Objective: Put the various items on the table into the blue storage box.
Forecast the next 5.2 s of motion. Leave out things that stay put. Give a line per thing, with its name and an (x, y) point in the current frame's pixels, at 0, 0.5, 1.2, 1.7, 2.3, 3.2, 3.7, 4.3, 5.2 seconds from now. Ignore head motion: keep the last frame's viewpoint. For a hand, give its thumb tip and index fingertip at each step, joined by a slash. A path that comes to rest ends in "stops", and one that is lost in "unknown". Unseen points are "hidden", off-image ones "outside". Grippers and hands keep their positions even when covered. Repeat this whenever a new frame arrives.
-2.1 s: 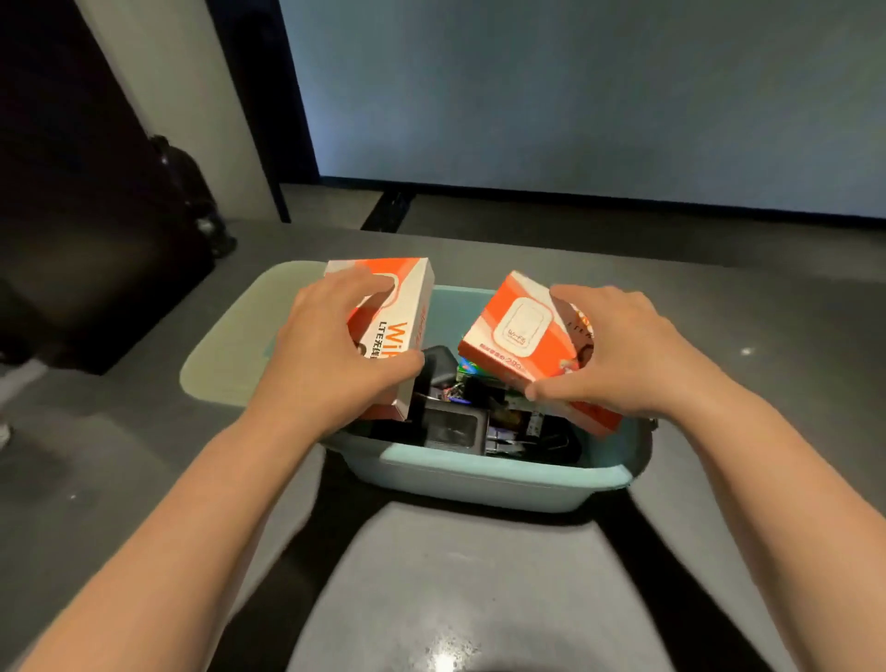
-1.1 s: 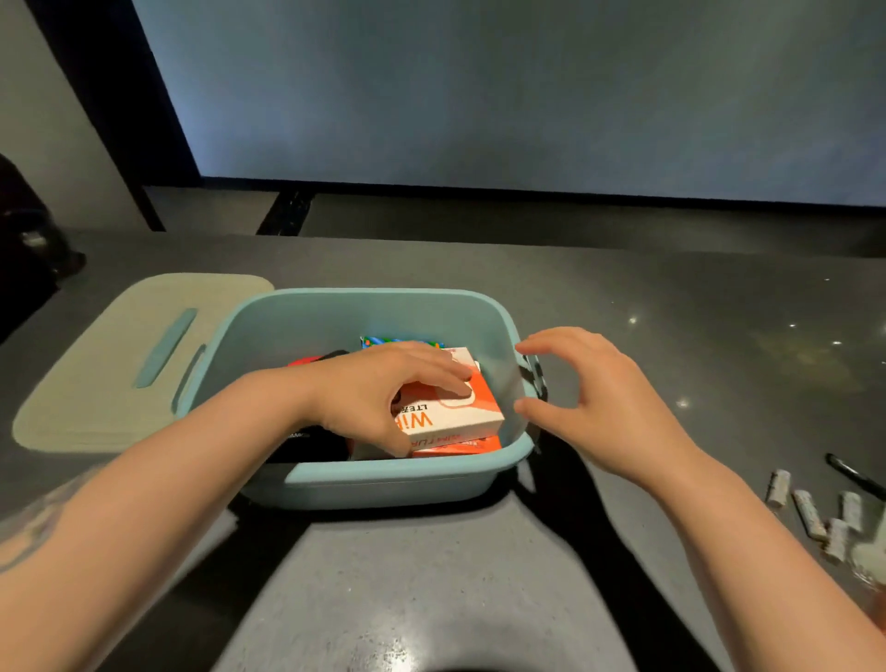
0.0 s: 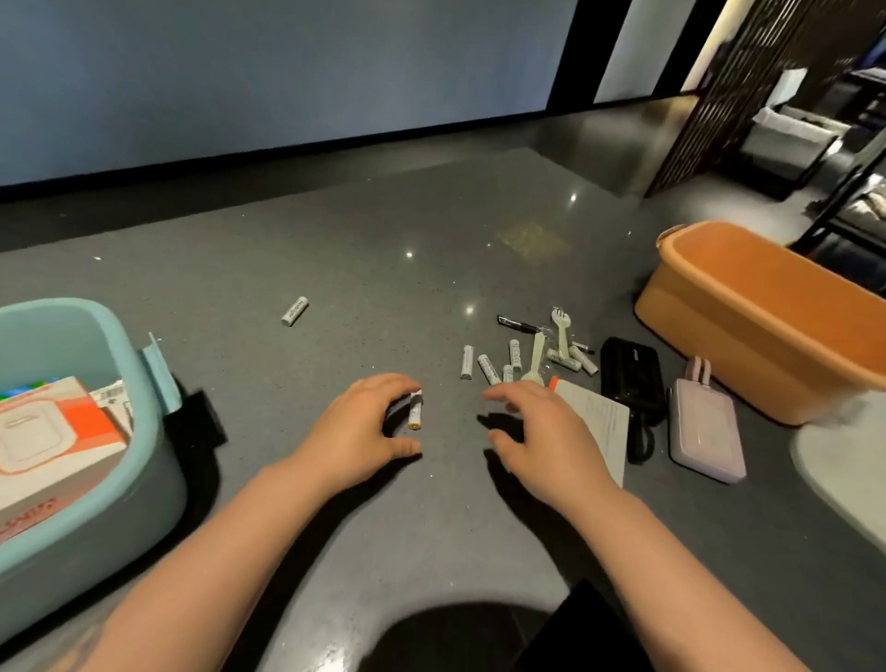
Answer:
pair of white batteries: (415, 410) (443, 356) (472, 358) (464, 364) (436, 381) (333, 445) outside outside outside
pair of white batteries: (496, 371) (494, 370) (500, 372) (497, 373) (478, 372) (381, 406) outside outside outside
left hand: (423, 447)/(423, 381) (456, 375)/(452, 328) (484, 389)/(491, 338) (475, 387)/(478, 346) (446, 397)/(435, 361) (360, 463)/(343, 406) outside outside outside
right hand: (492, 429)/(481, 389) (485, 383)/(472, 335) (489, 405)/(485, 339) (488, 407)/(477, 346) (465, 396)/(464, 353) (374, 444)/(364, 390) outside outside outside

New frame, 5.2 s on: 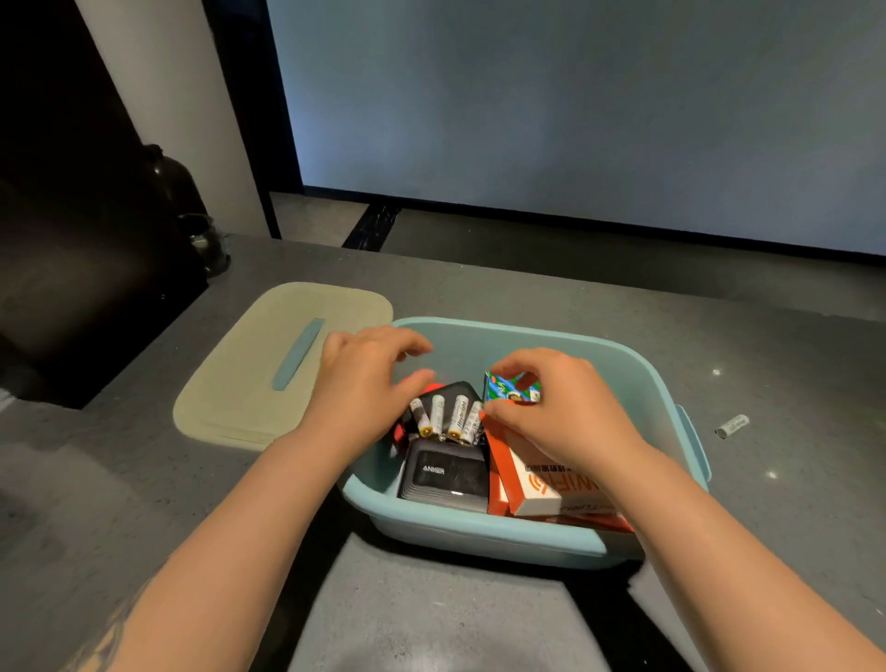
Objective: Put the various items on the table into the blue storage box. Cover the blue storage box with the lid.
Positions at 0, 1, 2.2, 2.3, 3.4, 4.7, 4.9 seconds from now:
cream lid with blue handle: (288, 359) (231, 425) (312, 290) (427, 333) (498, 415) hidden hidden
left hand: (434, 369)/(432, 348) (224, 529)/(236, 472) (313, 271)/(308, 237) (429, 313)/(430, 284) (528, 400)/(531, 366) outside unknown
right hand: (487, 402)/(489, 372) (316, 445)/(313, 386) (553, 393)/(563, 346) (658, 397)/(657, 366) (616, 442)/(620, 391) unknown

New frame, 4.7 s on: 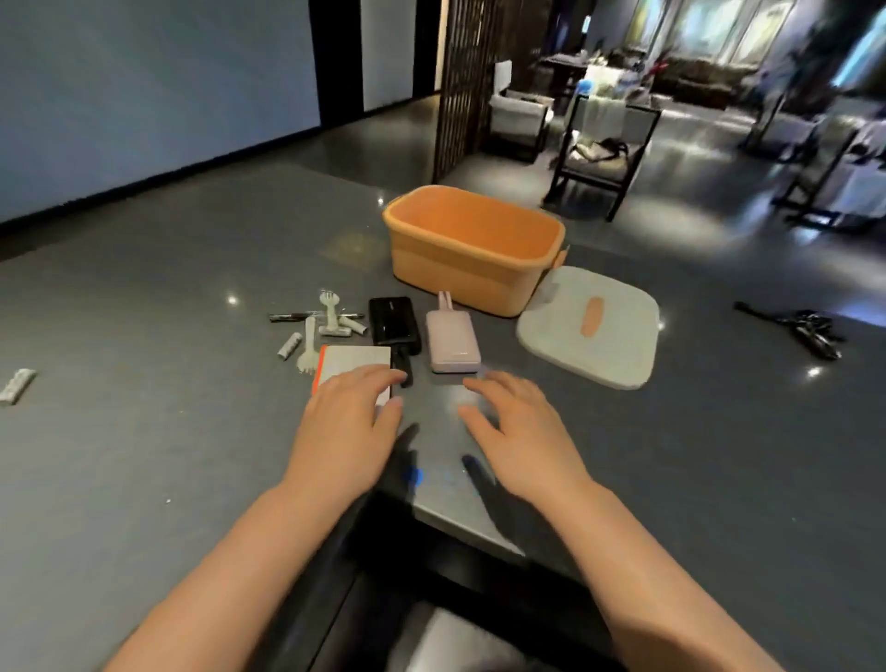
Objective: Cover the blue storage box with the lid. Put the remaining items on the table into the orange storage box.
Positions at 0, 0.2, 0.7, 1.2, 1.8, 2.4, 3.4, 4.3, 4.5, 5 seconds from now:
pale lid with orange handle: (591, 324) (591, 324) (602, 307) (647, 303) (721, 276) stops
orange storage box: (473, 247) (473, 247) (473, 247) (474, 233) (598, 298) (617, 335) (624, 328) stops
flat white and orange box with QR codes: (352, 371) (352, 371) (352, 371) (352, 371) (352, 371) (352, 371) (361, 393) (286, 350) (339, 259) (598, 315)
black power bank: (395, 323) (395, 323) (395, 323) (395, 323) (395, 323) (395, 323) (395, 323) (386, 317) (441, 255) (698, 305)
left hand: (397, 398)/(407, 371) (473, 382)/(476, 354) (493, 335)/(498, 312) (542, 272)/(543, 262) (705, 354)/(703, 344) (719, 392)/(686, 388) (351, 381)/(334, 354) (323, 376)/(273, 322) (380, 286)/(329, 223) (586, 340)/(609, 284)
right hand: (463, 402)/(463, 374) (535, 398)/(530, 375) (538, 345)/(547, 320) (580, 355)/(578, 337) (713, 323)/(714, 305) (731, 368)/(733, 333) (383, 368)/(384, 328) (373, 333)/(401, 298) (433, 284)/(458, 222) (686, 319)/(717, 276)

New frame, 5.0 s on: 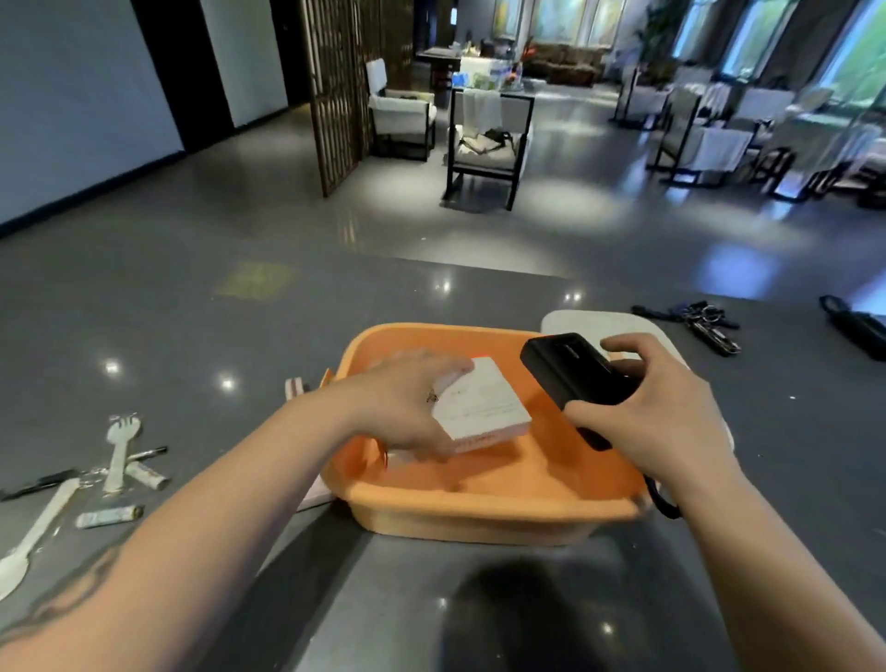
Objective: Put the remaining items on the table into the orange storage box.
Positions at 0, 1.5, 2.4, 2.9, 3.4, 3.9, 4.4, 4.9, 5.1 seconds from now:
flat white and orange box with QR codes: (464, 409) (434, 454) stops
black power bank: (579, 381) (416, 418) stops
pink power bank: (307, 464) (311, 443) (230, 444) (419, 361) (472, 365) (467, 381) (447, 395) (467, 427) (473, 400)
left hand: (452, 453)/(474, 355) (341, 469)/(304, 415) (235, 495)/(185, 428) (449, 421)/(407, 333) (472, 417)/(454, 351) (388, 417)/(394, 399) (385, 422)/(392, 407) (401, 424)/(401, 396) (457, 430)/(430, 364)
right hand: (568, 409)/(594, 339) (411, 369)/(404, 327) (297, 427)/(275, 377) (438, 350)/(423, 362) (444, 346)/(456, 348) (458, 423)/(459, 362) (443, 425)/(428, 359) (424, 422)/(457, 376) (441, 377)/(470, 372)

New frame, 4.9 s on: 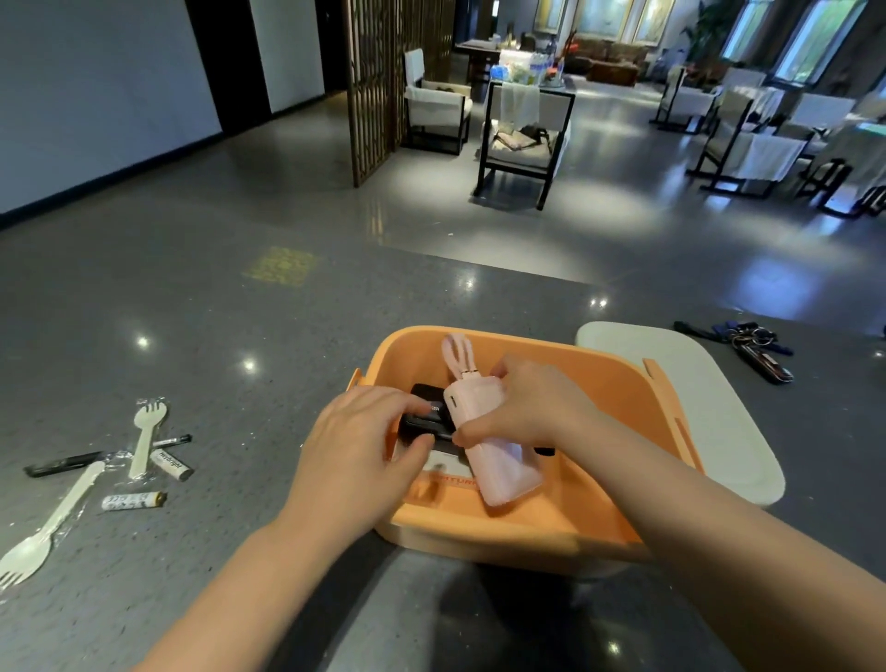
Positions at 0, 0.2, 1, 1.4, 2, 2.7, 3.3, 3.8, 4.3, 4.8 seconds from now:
pink power bank: (493, 438) (502, 412) (487, 413) (485, 400) (465, 402) stops
wrapped plastic spork: (47, 527) (47, 527) (47, 527) (47, 527) (47, 527) (79, 487) (16, 492) outside outside outside
wrapped plastic spork: (145, 436) (145, 436) (145, 436) (145, 436) (145, 436) (140, 431) (64, 469) (16, 550) (12, 563) (11, 585)
pair of white batteries: (151, 482) (151, 482) (151, 482) (151, 482) (151, 482) (151, 482) (151, 482) (163, 470) (135, 504) (130, 552)
left hand: (431, 438)/(433, 408) (493, 452)/(466, 377) (478, 391)/(476, 404) (439, 373)/(440, 339) (297, 430)/(307, 401) (69, 496)/(51, 489) (9, 495)/(16, 495) outside outside outside
right hand: (453, 436)/(489, 387) (477, 391)/(506, 386) (496, 456)/(493, 365) (488, 446)/(486, 368) (377, 362)/(383, 316) (109, 450)/(158, 436) (58, 505)/(91, 507) (165, 443)/(173, 429) (92, 499)/(122, 485) (76, 559)/(115, 522)

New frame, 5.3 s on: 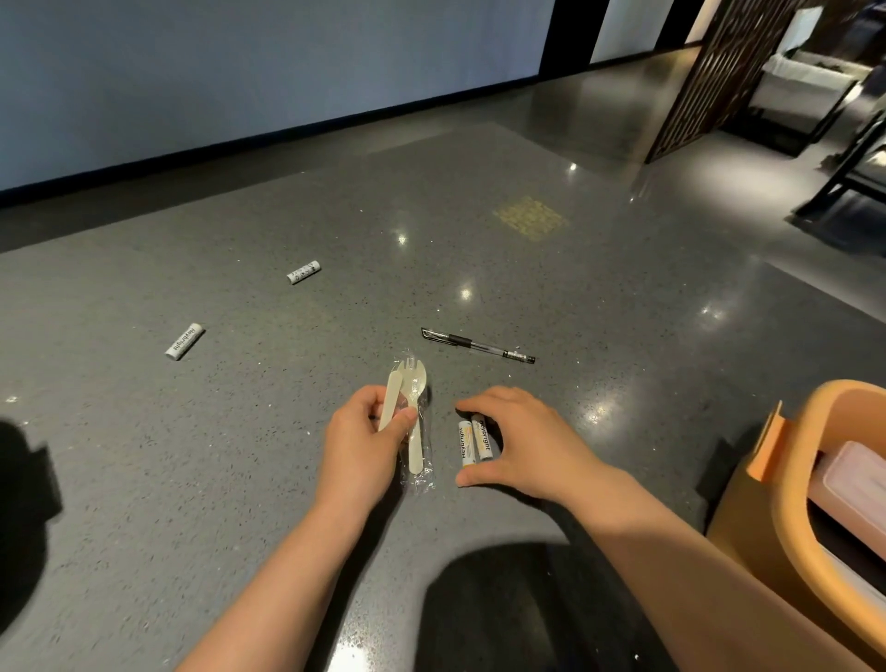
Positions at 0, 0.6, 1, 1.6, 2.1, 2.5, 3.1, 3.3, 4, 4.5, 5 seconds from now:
wrapped plastic spork: (390, 399) (395, 401) (390, 409) (449, 358) outside outside outside outside hidden hidden hidden
wrapped plastic spork: (415, 413) (418, 416) (415, 424) (480, 372) outside outside outside outside hidden hidden hidden
pair of white batteries: (475, 439) (471, 444) (469, 453) (525, 448) outside outside outside outside hidden hidden hidden
black pen: (478, 345) (478, 345) (478, 345) (478, 345) (478, 345) (478, 345) (478, 345) (478, 345) (478, 345) (461, 343) (370, 340)
left hand: (412, 410)/(410, 403) (415, 413)/(414, 408) (415, 421)/(412, 413) (481, 371)/(479, 364) outside outside outside outside (728, 483)/(761, 483) (254, 387)/(264, 361) (193, 334)/(185, 325)
right hand: (451, 484)/(452, 400) (452, 481)/(456, 418) (461, 502)/(447, 419) (508, 490)/(515, 424) outside outside outside outside outside (469, 349)/(470, 320) (371, 351)/(372, 348)

